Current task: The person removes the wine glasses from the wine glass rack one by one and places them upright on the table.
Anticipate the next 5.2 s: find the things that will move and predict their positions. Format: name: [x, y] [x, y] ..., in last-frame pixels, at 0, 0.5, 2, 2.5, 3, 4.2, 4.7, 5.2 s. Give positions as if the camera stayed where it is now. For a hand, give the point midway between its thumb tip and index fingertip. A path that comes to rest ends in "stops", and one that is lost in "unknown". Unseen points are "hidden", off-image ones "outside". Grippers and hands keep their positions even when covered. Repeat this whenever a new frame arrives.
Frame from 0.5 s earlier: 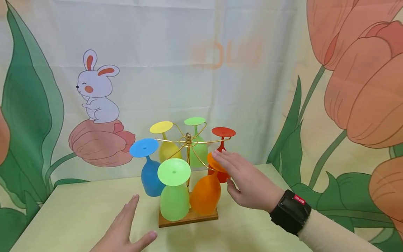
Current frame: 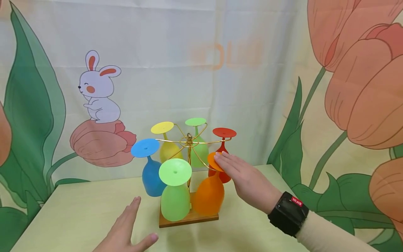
orange plastic wine glass: [210, 190] [209, 194] [230, 194] [223, 230] [208, 241] [189, 236] [184, 236] [144, 225]
left hand: [151, 203] [154, 208] [156, 206] [149, 208] [162, 219] [189, 249] unknown
right hand: [218, 162] [213, 161] [233, 162] [229, 198] [217, 220] [200, 231] [201, 226] [212, 205]

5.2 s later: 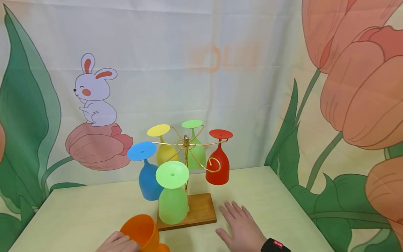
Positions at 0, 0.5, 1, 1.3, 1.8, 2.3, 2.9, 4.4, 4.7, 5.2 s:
orange plastic wine glass: [140, 229] [93, 216] [68, 218] [67, 219] [66, 220] [67, 220] [63, 221] stops

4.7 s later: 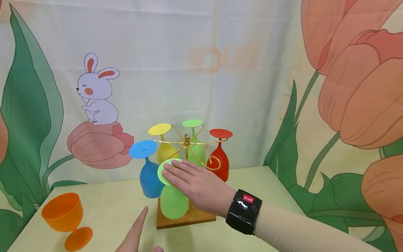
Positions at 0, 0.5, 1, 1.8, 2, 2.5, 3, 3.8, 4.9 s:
green plastic wine glass: [174, 195] [178, 196] [175, 197] [182, 189] [187, 192] [190, 212] [195, 227] [184, 234] [173, 234]
left hand: [156, 212] [155, 212] [156, 213] [156, 214] [156, 214] [155, 214] [154, 215] [159, 218] [170, 239]
right hand: [172, 173] [175, 171] [169, 169] [184, 159] [190, 162] [190, 180] [199, 190] [201, 211] [190, 228]

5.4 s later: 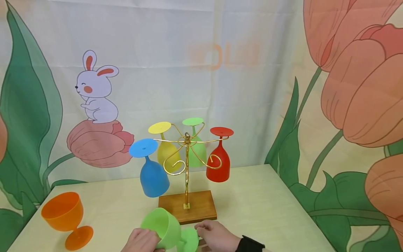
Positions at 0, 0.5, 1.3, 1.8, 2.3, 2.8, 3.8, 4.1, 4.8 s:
green plastic wine glass: [167, 230] [131, 209] [109, 193] stops
left hand: [160, 235] [138, 207] [120, 185] [120, 183] [122, 180] [127, 172] [180, 165] [180, 163] [183, 163]
right hand: [193, 218] [202, 210] [210, 208] [213, 209] unknown

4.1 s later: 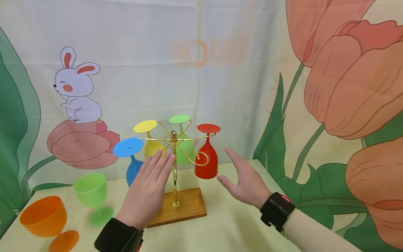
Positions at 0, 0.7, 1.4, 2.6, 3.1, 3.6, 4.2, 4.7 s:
red plastic wine glass: [207, 156] [207, 156] [208, 158] [199, 159] [197, 151] [198, 150] [219, 161] [220, 172]
right hand: [215, 158] [206, 130] [207, 133] [193, 130] [198, 125] [199, 125] [217, 136] [218, 145]

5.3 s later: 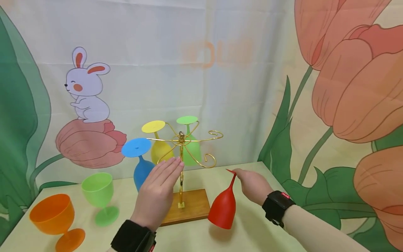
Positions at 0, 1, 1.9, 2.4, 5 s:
red plastic wine glass: [224, 204] [208, 226] [209, 217] [205, 220] hidden
left hand: [176, 166] [193, 186] [205, 219] [205, 219] unknown
right hand: [228, 171] [217, 206] [212, 210] [206, 218] [220, 194]

